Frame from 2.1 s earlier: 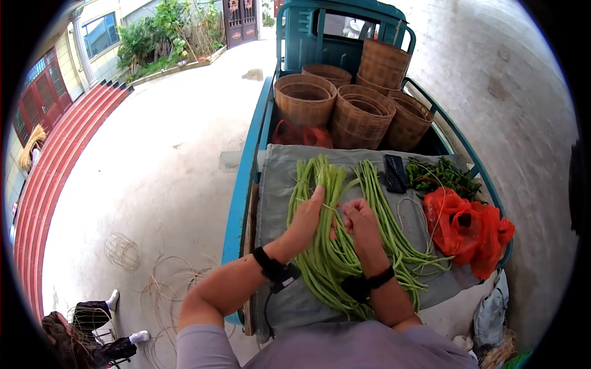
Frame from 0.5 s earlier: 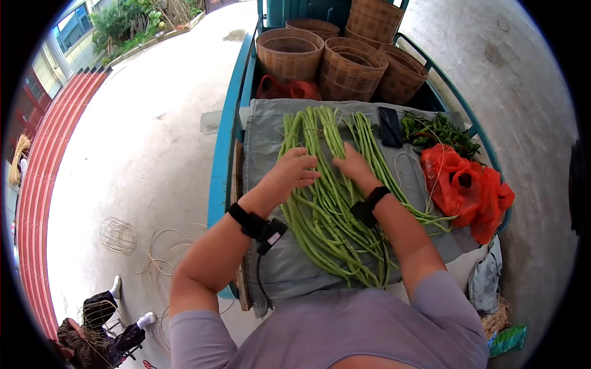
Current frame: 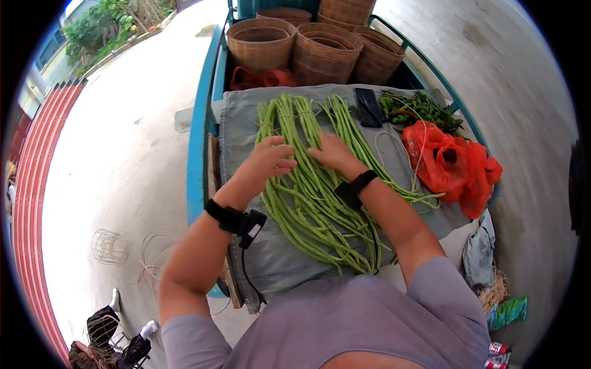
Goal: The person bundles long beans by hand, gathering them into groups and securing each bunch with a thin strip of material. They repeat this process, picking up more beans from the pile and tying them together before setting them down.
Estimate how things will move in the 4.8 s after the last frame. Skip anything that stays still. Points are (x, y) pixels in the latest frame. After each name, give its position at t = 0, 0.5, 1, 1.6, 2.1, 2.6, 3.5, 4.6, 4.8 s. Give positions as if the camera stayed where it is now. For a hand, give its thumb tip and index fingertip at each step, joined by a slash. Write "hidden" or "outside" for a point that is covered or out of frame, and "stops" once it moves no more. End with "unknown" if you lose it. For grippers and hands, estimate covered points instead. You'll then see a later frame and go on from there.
bundle of long green beans: (331, 175) (326, 157) stops
bundle of long green beans: (365, 155) (365, 155) (365, 155) (365, 155) (292, 201) (301, 200) (310, 187) (322, 169) (313, 169)
left hand: (290, 157)/(291, 140) (292, 149)/(288, 142) (293, 151)/(288, 145) (279, 124)/(294, 130) (282, 140)/(285, 145) (280, 142)/(286, 145) (279, 120)/(294, 121) (291, 126)/(311, 131) (293, 129)/(314, 133)
right hand: (313, 152)/(322, 136) (376, 152)/(379, 145) (355, 130)/(358, 130) (316, 182)/(312, 170) (348, 135)/(355, 130) (358, 126)/(361, 126) (327, 166)/(326, 161) (353, 132)/(358, 132) (349, 128)/(354, 134)

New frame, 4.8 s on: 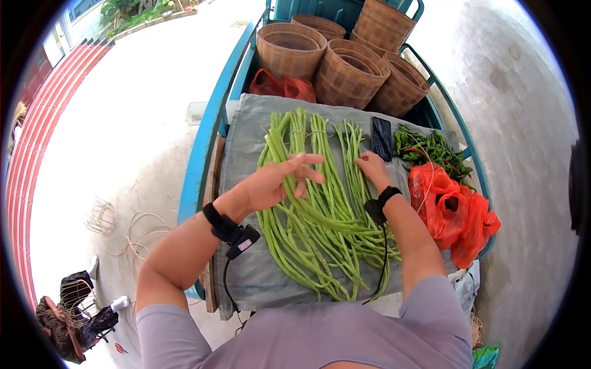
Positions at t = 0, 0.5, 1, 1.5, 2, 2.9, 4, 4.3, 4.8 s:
left hand: (301, 154)/(321, 161) (291, 154)/(305, 161) (294, 153)/(306, 159) (298, 152)/(319, 152) (293, 146)/(313, 140) (298, 154)/(306, 159) (304, 166)/(309, 163) (301, 158)/(309, 155) (305, 160)/(318, 151)
right hand: (358, 157)/(362, 164) (363, 157)/(371, 157) (378, 149)/(379, 151) (319, 186)/(322, 182) (318, 196)/(323, 190) (344, 172)/(342, 171) (366, 164)/(372, 166) (356, 154)/(356, 143) (316, 190)/(314, 174)

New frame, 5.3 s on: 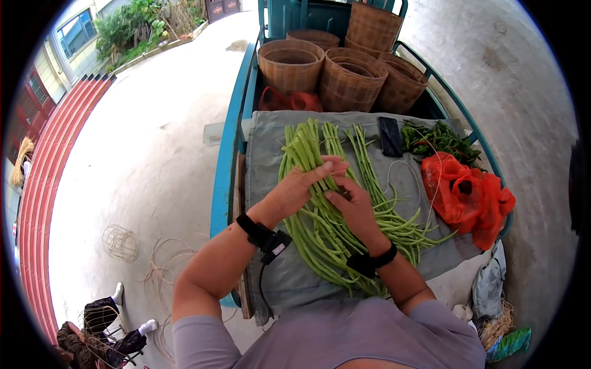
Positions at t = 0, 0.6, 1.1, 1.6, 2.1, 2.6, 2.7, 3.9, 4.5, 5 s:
left hand: (328, 162)/(339, 158) (323, 157)/(338, 156) (321, 157)/(338, 155) (323, 155)/(339, 154) (322, 162)/(333, 168) (326, 163)/(330, 168) (325, 165)/(329, 170) (320, 158)/(330, 167) (318, 156)/(323, 169) (319, 162)/(322, 173)
right hand: (328, 197)/(327, 180) (333, 194)/(332, 184) (340, 184)/(337, 178) (339, 193)/(342, 184) (337, 191)/(338, 184) (373, 161)/(379, 164) (371, 160)/(375, 160) (341, 196)/(344, 190) (359, 156)/(371, 156) (373, 145)/(374, 147)

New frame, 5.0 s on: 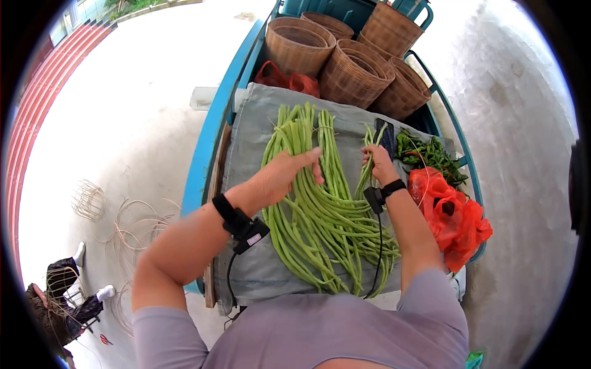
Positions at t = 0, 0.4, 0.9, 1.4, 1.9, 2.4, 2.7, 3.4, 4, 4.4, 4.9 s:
bundle of long green beans: (319, 198) (322, 206) (322, 210) (321, 206) (317, 204) (319, 204) (316, 205) (315, 206) (322, 205) (322, 209) (324, 214)
left hand: (318, 152)/(318, 164) (325, 152)/(331, 155) (332, 163)/(338, 161) (330, 159)/(338, 161) (329, 161)/(337, 158) (337, 163)/(337, 162) (332, 162)/(333, 164) (330, 159)/(327, 163) (325, 155)/(332, 161) (328, 155)/(339, 166) (331, 163)/(337, 169)
right hand: (368, 145)/(368, 147) (390, 147)/(384, 145) (334, 179)/(337, 169) (339, 182)/(340, 172) (333, 184)/(336, 184) (337, 173)/(343, 160) (330, 179)/(331, 164) (326, 184)/(333, 167) (346, 181)/(350, 170) (341, 198)/(347, 187) (345, 199)/(351, 188)

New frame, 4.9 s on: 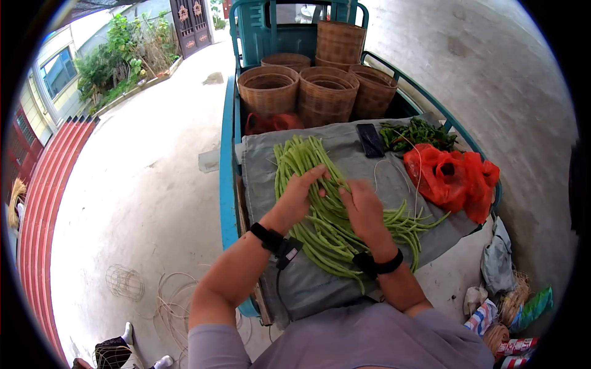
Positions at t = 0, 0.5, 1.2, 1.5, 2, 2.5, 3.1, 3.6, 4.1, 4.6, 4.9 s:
bundle of long green beans: (332, 208) (329, 207) (339, 195) (343, 197) (338, 201) (332, 200) (328, 200) (339, 214) (339, 210) (337, 201) (333, 209)
thin pale tying strip: (386, 161) (386, 161) (386, 161) (386, 161) (384, 162) (356, 142) (349, 178) (275, 177) (277, 174) (312, 196) (268, 174)
left hand: (322, 168)/(328, 171) (321, 166)/(324, 170) (289, 152)/(295, 158) (291, 154)/(292, 162) (305, 158)/(304, 166) (308, 160)/(311, 160) (311, 161)/(317, 158) (313, 170)/(314, 171) (312, 174)/(312, 178) (314, 175)/(304, 181) (316, 181)/(298, 187)
right hand: (343, 191)/(346, 182) (333, 196)/(329, 183) (376, 200)/(372, 188) (418, 194)/(415, 185) (377, 180)/(382, 180) (366, 158)/(366, 156) (345, 178)/(339, 174) (300, 223)/(302, 210) (297, 223)/(293, 205) (300, 222)/(293, 214) (293, 224)/(281, 206)

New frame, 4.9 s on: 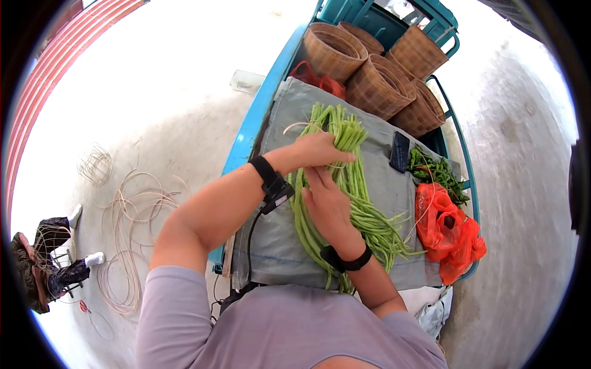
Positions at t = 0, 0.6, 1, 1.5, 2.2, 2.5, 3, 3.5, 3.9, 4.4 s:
bundle of long green beans: (351, 196) (353, 195) (347, 193) (347, 190) (328, 193) (326, 194) (333, 196) (320, 198) (328, 198) (325, 201)
thin pale tying strip: (300, 125) (307, 130) (363, 159) (366, 157) (330, 174) (336, 163) (347, 126) (336, 150) (338, 158) (331, 170)
left hand: (352, 160)/(328, 154) (352, 166)/(329, 159) (352, 159)/(333, 152) (355, 150)/(342, 144) (343, 140)/(344, 141) (352, 142)/(349, 145) (341, 156)/(344, 142) (320, 165)/(322, 162) (331, 160)/(325, 166) (326, 155)/(319, 163)
right hand: (308, 189)/(308, 164) (310, 192)/(310, 169) (380, 169)/(380, 167) (372, 158)/(363, 153) (320, 171)/(342, 151) (327, 168)/(345, 148) (331, 163)/(340, 155) (321, 177)/(325, 164) (356, 156)/(347, 154) (335, 176)/(334, 175)

